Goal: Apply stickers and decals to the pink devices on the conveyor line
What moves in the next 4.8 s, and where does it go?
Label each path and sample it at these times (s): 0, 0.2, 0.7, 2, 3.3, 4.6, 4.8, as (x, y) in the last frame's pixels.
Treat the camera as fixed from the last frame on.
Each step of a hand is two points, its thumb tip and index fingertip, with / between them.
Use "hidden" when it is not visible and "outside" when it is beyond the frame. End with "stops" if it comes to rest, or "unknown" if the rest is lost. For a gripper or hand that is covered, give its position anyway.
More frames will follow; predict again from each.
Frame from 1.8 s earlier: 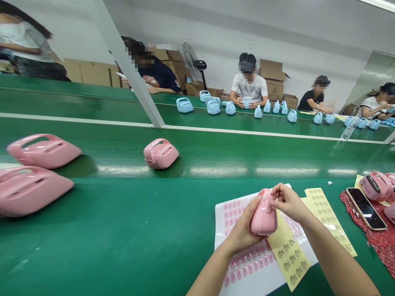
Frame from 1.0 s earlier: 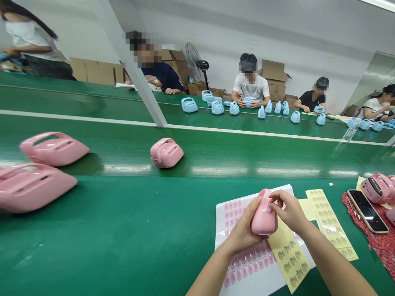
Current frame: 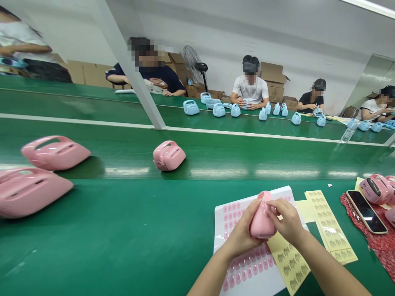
pink toy speaker with handle: (263, 217) (264, 218) (264, 217) (301, 158) stops
pink toy speaker with handle: (169, 155) (169, 155) (169, 155) (169, 155) (169, 155) (214, 159) (259, 184)
yellow decal sheet: (288, 258) (288, 258) (288, 258) (272, 216) (273, 217) (277, 230) (277, 230)
left hand: (267, 236)/(262, 200) (268, 237)/(263, 201) (269, 243)/(254, 198) (267, 228)/(274, 220) (268, 229)/(277, 222) (221, 171)/(221, 173) (263, 211)/(265, 207)
right hand: (269, 210)/(265, 206) (269, 210)/(266, 201) (271, 198)/(270, 199) (286, 215)/(282, 211) (287, 215)/(286, 216) (281, 211)/(289, 193) (280, 202)/(287, 184)

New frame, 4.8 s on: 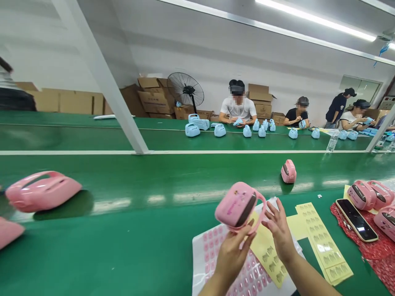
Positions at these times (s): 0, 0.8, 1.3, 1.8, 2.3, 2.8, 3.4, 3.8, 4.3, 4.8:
pink toy speaker with handle: (238, 206) (250, 260) (235, 253) (235, 254) (236, 253) (235, 254) (235, 252) (233, 249) (195, 246) (179, 245)
left hand: (252, 235)/(255, 229) (226, 246)/(253, 237) (225, 239)/(236, 230) (231, 240)/(233, 227) (229, 241)/(230, 229) (229, 240)/(230, 228) (229, 240)/(229, 228) (240, 246)/(227, 227) (166, 253)/(188, 230) (150, 258)/(176, 230)
right hand: (270, 222)/(277, 201) (262, 223)/(272, 204) (262, 214)/(264, 205) (240, 243)/(245, 244) (242, 243)/(246, 246) (243, 243)/(246, 247) (242, 244)/(244, 248) (261, 223)/(262, 226) (281, 250)/(276, 243) (224, 232)/(220, 231)

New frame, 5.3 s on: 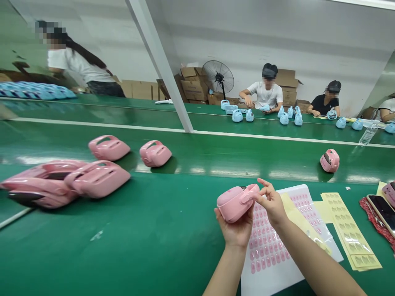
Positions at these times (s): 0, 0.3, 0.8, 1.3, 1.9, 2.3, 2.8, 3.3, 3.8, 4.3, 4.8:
pink toy speaker with handle: (236, 203) (238, 203) (240, 202) (230, 204) (259, 201) (283, 208) (285, 206) (285, 205) (286, 206) (289, 208) (296, 211)
left hand: (218, 206)/(234, 190) (221, 206)/(237, 194) (224, 208)/(242, 191) (213, 213)/(229, 194) (264, 215)/(242, 190) (280, 233)/(269, 198) (280, 234)/(271, 200) (279, 235)/(270, 200) (279, 235)/(270, 202) (279, 238)/(273, 207) (287, 252)/(274, 209)
right hand: (253, 195)/(256, 199) (249, 198)/(253, 202) (250, 200)/(251, 201) (260, 194)/(258, 187) (276, 182)/(277, 184) (278, 204)/(280, 207) (279, 204)/(280, 208) (279, 205)/(278, 208) (279, 211)/(273, 209) (277, 218)/(275, 189) (285, 194)/(276, 200)

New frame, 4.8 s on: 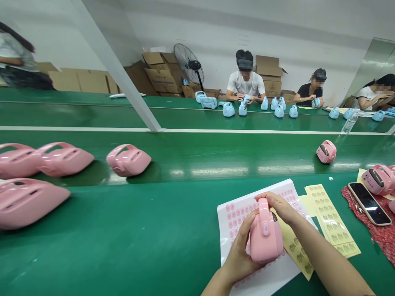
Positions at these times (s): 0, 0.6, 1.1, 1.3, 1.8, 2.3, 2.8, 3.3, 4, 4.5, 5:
pink toy speaker with handle: (265, 233) (262, 163) (279, 150) (296, 154) stops
yellow decal sheet: (294, 245) (294, 245) (294, 245) (294, 245) (272, 230) (271, 246) (273, 259) (279, 262) (281, 236) (276, 231) (279, 230)
left hand: (270, 258)/(254, 215) (264, 233)/(264, 212) (268, 235)/(270, 216) (280, 256)/(285, 233) (272, 237)/(271, 216) (273, 235)/(267, 207) (268, 227)/(266, 224) (269, 223)/(263, 233) (268, 234)/(266, 211) (271, 236)/(271, 223) (271, 238)/(271, 224)
right hand: (265, 197)/(257, 203) (277, 161)/(279, 162) (284, 158)/(286, 151) (286, 179)/(284, 175) (281, 216)/(281, 212) (274, 222)/(269, 203) (276, 220)/(277, 218) (271, 219)/(278, 224) (279, 205)/(278, 212) (279, 215)/(276, 217) (279, 215)/(278, 217)

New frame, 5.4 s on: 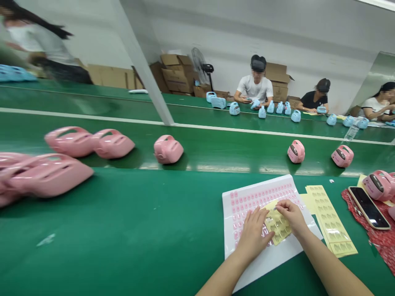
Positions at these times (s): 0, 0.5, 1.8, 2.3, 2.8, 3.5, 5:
pink toy speaker with handle: (169, 150) (165, 147) (258, 180) (254, 200) (258, 200) (260, 198) (199, 195)
left hand: (270, 234)/(271, 213) (185, 160)/(180, 156) (254, 204)/(257, 196) (235, 196)/(247, 187) (247, 198)/(244, 187) (247, 199)/(242, 188) (180, 201)/(202, 184)
right hand: (276, 206)/(277, 208) (274, 216)/(274, 206) (271, 184)/(281, 170) (271, 185)/(278, 171) (265, 196)/(267, 197) (262, 200)/(264, 202) (237, 196)/(233, 193)

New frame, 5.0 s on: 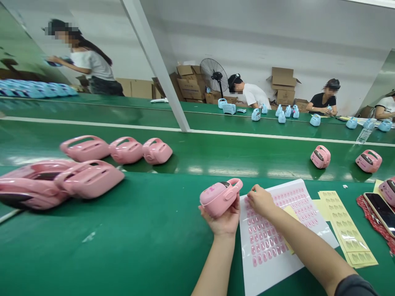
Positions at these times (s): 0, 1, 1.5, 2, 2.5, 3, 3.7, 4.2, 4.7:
pink toy speaker with handle: (220, 198) (246, 200) (211, 199) (226, 196) (273, 208) (274, 209) (273, 209) (277, 211) (297, 156)
white sheet of pink stickers: (283, 234) (283, 234) (283, 234) (283, 234) (283, 234) (283, 234) (283, 234) (283, 234) (280, 222)
left hand: (200, 203)/(218, 187) (230, 202)/(248, 190) (196, 209)/(215, 185) (209, 203)/(224, 186) (274, 228)/(270, 195) (274, 229)/(271, 197) (274, 227)/(271, 197) (278, 232)/(263, 194) (283, 235)/(287, 211)
right hand: (250, 199)/(246, 196) (256, 198)/(258, 200) (253, 195)/(252, 186) (256, 192)/(257, 192) (275, 200)/(279, 200) (275, 203)/(277, 204) (276, 203)/(276, 201) (279, 187)/(282, 192) (299, 156)/(300, 154)

